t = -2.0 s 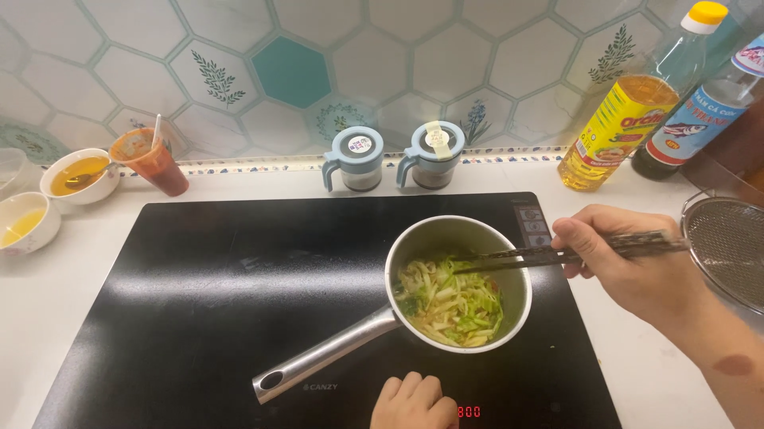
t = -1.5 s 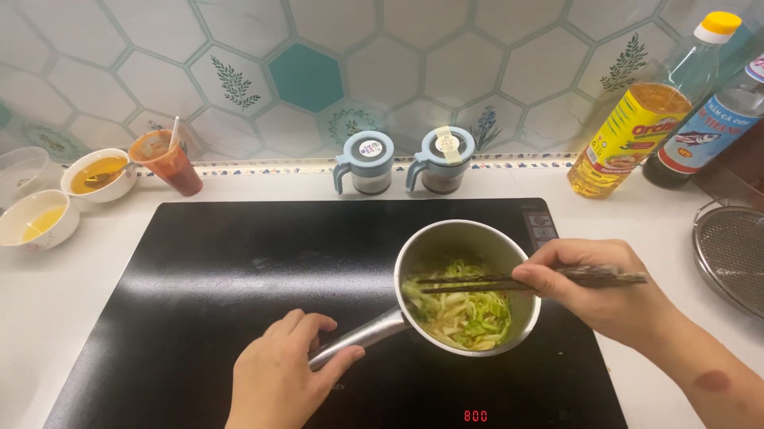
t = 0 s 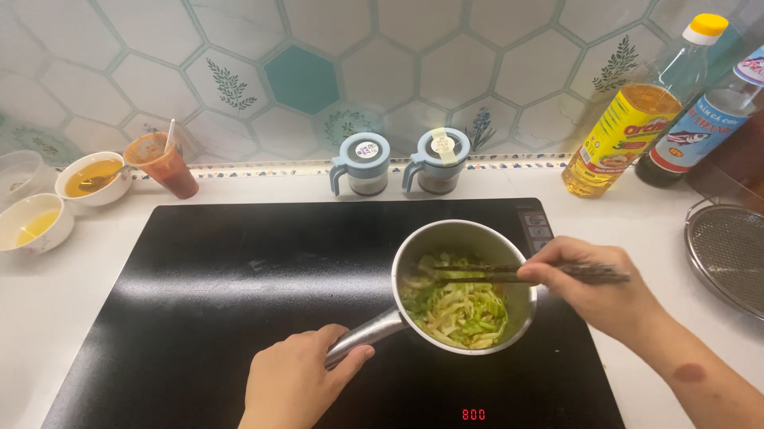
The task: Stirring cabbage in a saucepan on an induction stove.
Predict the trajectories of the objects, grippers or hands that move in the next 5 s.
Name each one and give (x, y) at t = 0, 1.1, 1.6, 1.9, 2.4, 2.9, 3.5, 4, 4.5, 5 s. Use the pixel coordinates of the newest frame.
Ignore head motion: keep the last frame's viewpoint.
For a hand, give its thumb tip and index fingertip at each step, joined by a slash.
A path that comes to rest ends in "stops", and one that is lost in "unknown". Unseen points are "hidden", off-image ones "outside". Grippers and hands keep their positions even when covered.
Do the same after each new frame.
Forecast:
pair of dark chopsticks: (531, 274) (551, 282) (550, 270) (552, 283) (591, 271) (550, 283) (522, 283) (515, 260) (518, 273) (553, 265)
right hand: (531, 272)/(529, 271) (539, 280)/(542, 279) (540, 267)/(540, 264) (552, 287)/(546, 281) (580, 256)/(583, 263) (536, 264)/(546, 272) (517, 272)/(517, 277) (518, 245)/(509, 251) (517, 270)/(515, 270) (533, 253)/(554, 261)

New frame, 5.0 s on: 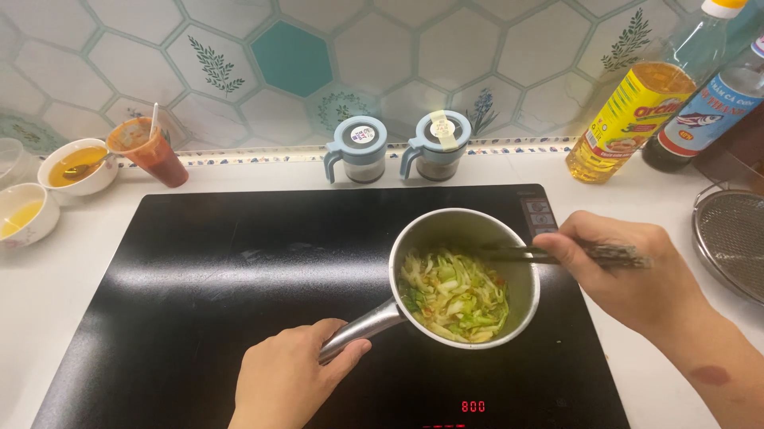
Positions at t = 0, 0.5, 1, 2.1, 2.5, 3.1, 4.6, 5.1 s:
pair of dark chopsticks: (559, 255) (554, 285) (557, 272) (511, 287) (502, 289) (524, 272) (599, 291) (625, 290)
right hand: (538, 243)/(560, 250) (528, 252)/(536, 275) (543, 248)/(545, 260) (503, 282)/(501, 283) (490, 283)/(493, 284) (517, 260)/(517, 264) (592, 261)/(585, 282) (634, 246)/(616, 274)

